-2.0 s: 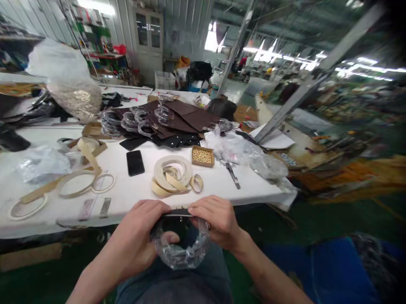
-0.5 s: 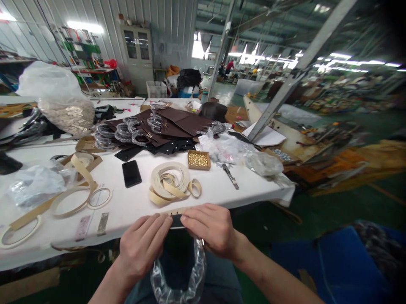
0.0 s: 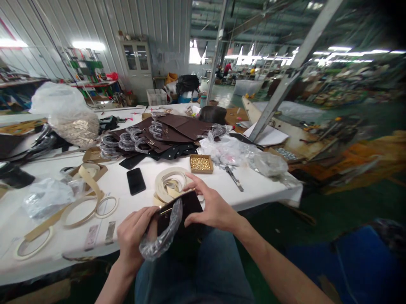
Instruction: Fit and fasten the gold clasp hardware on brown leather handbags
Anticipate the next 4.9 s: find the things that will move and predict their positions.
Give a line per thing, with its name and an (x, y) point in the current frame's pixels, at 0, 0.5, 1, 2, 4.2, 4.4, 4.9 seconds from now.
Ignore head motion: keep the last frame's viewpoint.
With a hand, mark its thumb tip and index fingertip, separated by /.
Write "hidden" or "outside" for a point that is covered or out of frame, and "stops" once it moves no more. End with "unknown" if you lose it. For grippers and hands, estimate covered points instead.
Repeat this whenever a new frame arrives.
brown leather handbag panel with handle: (178, 215) (174, 218) (170, 228) (169, 231) (219, 254) (215, 264) (217, 262)
left hand: (154, 218)/(160, 212) (154, 206)/(155, 206) (157, 207)/(154, 210) (158, 211)/(155, 211) unknown
right hand: (184, 219)/(187, 175) (171, 200)/(172, 181) (165, 198)/(167, 180) (166, 206)/(168, 198) (284, 223)/(271, 198) (261, 219)/(240, 201) (263, 230)/(255, 221)

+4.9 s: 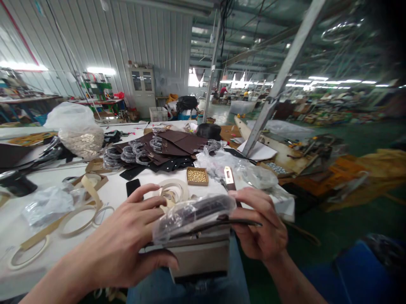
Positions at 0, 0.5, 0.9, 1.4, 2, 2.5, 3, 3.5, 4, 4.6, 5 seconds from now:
brown leather handbag panel with handle: (200, 247) (180, 216) (179, 221) (178, 224) (178, 218) (179, 219) (179, 218) (179, 216) (180, 218) stops
small silver clasp backing plate: hidden hidden hidden hidden hidden hidden hidden hidden (237, 179) (173, 188) (172, 190)
left hand: (174, 258)/(177, 236) (164, 191)/(153, 200) (161, 187)/(153, 191) (167, 194)/(169, 191) (169, 192)/(168, 192) (169, 193)/(168, 194) (169, 193)/(168, 194) (169, 193)/(167, 195) (169, 194)/(168, 193) (169, 195)/(169, 189) (168, 195)/(167, 187)
right hand: (236, 223)/(229, 216) (198, 181)/(202, 189) (186, 183)/(189, 187) (186, 186)/(191, 185) (254, 184)/(250, 181) (253, 177)/(257, 177) (257, 175)/(259, 176) (264, 171)/(266, 172) (237, 179)/(237, 179) (177, 189)/(173, 190) (176, 189)/(171, 188)

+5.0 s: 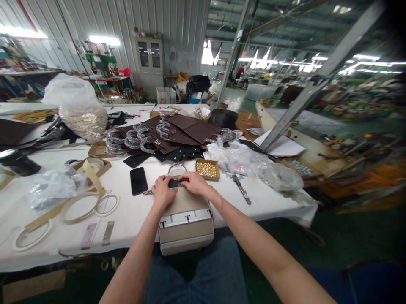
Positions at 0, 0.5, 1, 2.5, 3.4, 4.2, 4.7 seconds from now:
brown leather handbag panel with handle: (185, 216) (185, 216) (185, 216) (188, 224) stops
small silver clasp backing plate: (179, 183) (179, 184) (180, 185) (183, 197) stops
left hand: (175, 188)/(174, 179) (175, 184)/(172, 179) (176, 185)/(173, 178) (181, 196)/(184, 191) stops
right hand: (184, 183)/(178, 182) (183, 182)/(180, 183) (183, 182)/(182, 178) (186, 196)/(183, 192) (193, 198)/(184, 195) (192, 200)/(185, 199) (195, 198)/(187, 196)

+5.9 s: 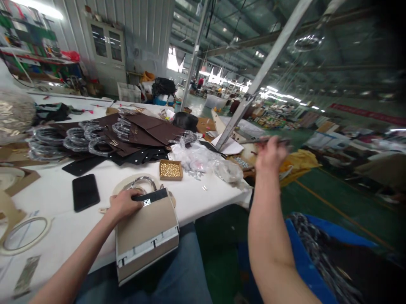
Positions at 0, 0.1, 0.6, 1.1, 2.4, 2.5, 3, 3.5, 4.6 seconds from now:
flat metal hand tool: (270, 142) (282, 123) (167, 185) (153, 190) (145, 189) (146, 190) (147, 194) (140, 192) (145, 190)
left hand: (141, 203)/(144, 196) (141, 204)/(145, 197) (142, 204)/(145, 199) (140, 204)/(143, 200) (138, 204)/(143, 202) (138, 204)/(144, 202) (139, 203)/(144, 202) (137, 203)/(140, 199) (139, 204)/(137, 201)
right hand: (273, 137)/(267, 141) (286, 120)/(285, 121) (163, 181)/(169, 174) (151, 174)/(157, 189) (144, 175)/(147, 192) (144, 176)/(147, 193) (148, 179)/(153, 196) (130, 167)/(139, 177) (142, 162)/(150, 176)

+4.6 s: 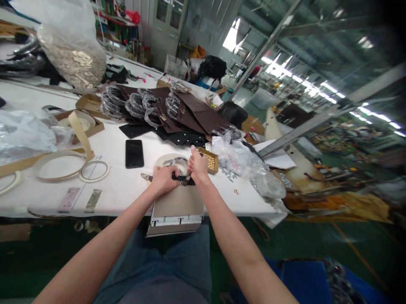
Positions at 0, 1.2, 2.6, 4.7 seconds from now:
flat metal hand tool: (192, 171) (201, 178) (182, 174) (179, 174)
right hand: (193, 142)/(195, 158) (205, 158)/(201, 176) (186, 144)/(191, 160) (173, 143)/(181, 157)

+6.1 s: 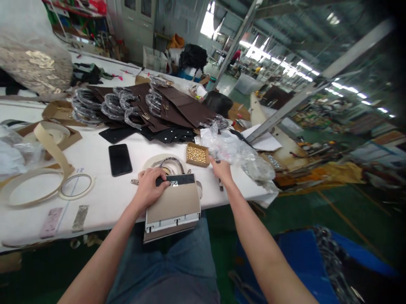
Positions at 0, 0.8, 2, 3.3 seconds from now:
brown leather handbag panel with handle: (173, 206) (179, 204) (200, 254) (290, 228)
left hand: (168, 182)/(165, 181) (167, 186)/(155, 170) (170, 268)/(190, 252) outside/(269, 229)

